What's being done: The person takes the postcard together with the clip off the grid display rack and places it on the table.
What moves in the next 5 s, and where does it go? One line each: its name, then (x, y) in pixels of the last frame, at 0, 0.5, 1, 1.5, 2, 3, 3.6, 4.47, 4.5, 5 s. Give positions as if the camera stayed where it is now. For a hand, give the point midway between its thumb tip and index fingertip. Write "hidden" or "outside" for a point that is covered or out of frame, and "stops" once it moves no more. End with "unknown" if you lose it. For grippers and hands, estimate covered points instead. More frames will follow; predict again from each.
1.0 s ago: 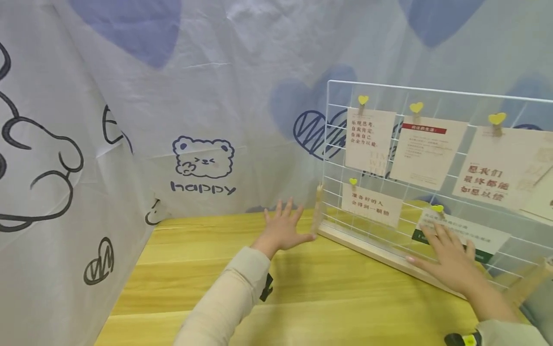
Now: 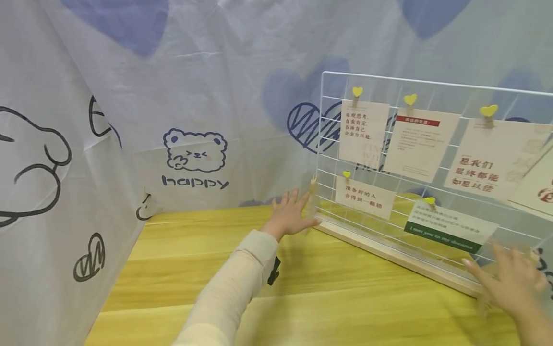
right hand: (467, 245) (496, 248) (498, 248) (501, 248) (505, 248) (507, 247) (507, 245) stops

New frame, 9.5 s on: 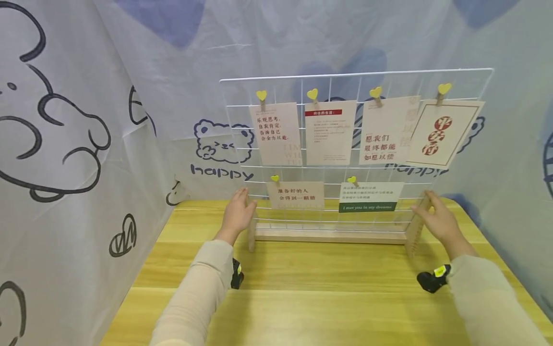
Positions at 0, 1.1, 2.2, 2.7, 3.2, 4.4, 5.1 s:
right hand: (411, 194) (384, 190) (344, 190) (332, 188) (322, 178) (307, 158) (299, 156)

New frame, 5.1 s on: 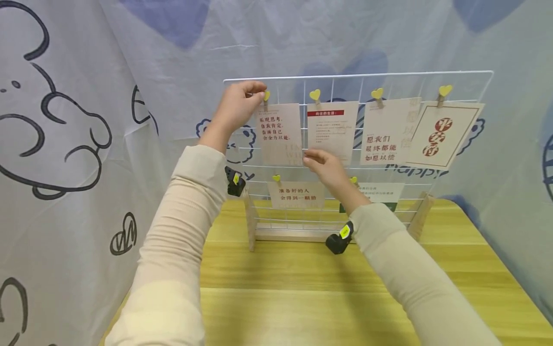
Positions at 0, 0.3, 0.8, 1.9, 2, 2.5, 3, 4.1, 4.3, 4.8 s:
white postcard with four lines of red Chinese text: (280, 135) (280, 135) (278, 136) (281, 138) (280, 138) (280, 139) (280, 147) (295, 166) (299, 169) (310, 182)
wooden clip with yellow heart: (266, 99) (266, 99) (266, 101) (264, 105) (264, 105) (267, 102) (263, 103) (263, 143) (262, 151) (264, 185)
left hand: (265, 94) (266, 96) (266, 97) (262, 100) (262, 100) (263, 97) (260, 98) (258, 139) (257, 147) (260, 180)
right hand: (301, 156) (298, 157) (295, 159) (297, 160) (297, 161) (297, 162) (299, 169) (311, 186) (314, 189) (324, 201)

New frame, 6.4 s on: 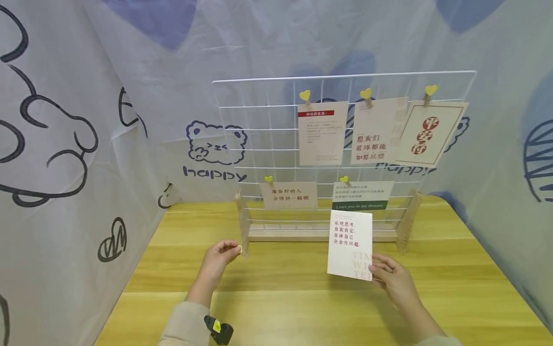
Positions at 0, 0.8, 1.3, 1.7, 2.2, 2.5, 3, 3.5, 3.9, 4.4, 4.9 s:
white postcard with four lines of red Chinese text: (351, 245) (385, 267) (393, 271) (392, 272) (387, 277) stops
wooden clip with yellow heart: (241, 250) (235, 270) (237, 274) (240, 277) stops
left hand: (240, 242) (235, 260) (238, 266) (239, 267) (239, 269) (238, 269) (238, 269) (237, 269) (236, 267) (235, 255) (244, 239)
right hand: (361, 256) (396, 277) (402, 277) (402, 278) (399, 285) (401, 283) (404, 286) (405, 285) (406, 283) (395, 267) (382, 247)

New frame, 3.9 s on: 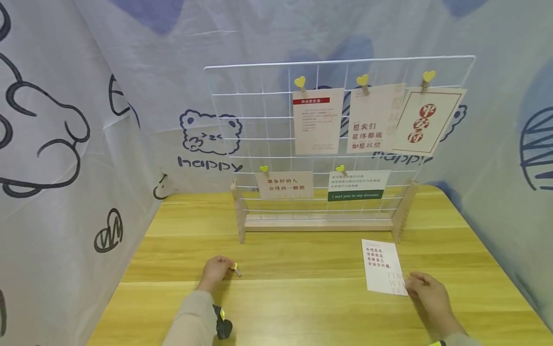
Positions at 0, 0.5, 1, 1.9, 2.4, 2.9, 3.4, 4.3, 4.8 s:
left hand: (232, 258) (232, 246) (240, 230) (254, 197) (262, 179) (272, 158) (282, 136) (291, 101) (297, 86)
right hand: (400, 272) (390, 256) (377, 237) (356, 204) (348, 189) (345, 175) (345, 162) (339, 136) (338, 133)

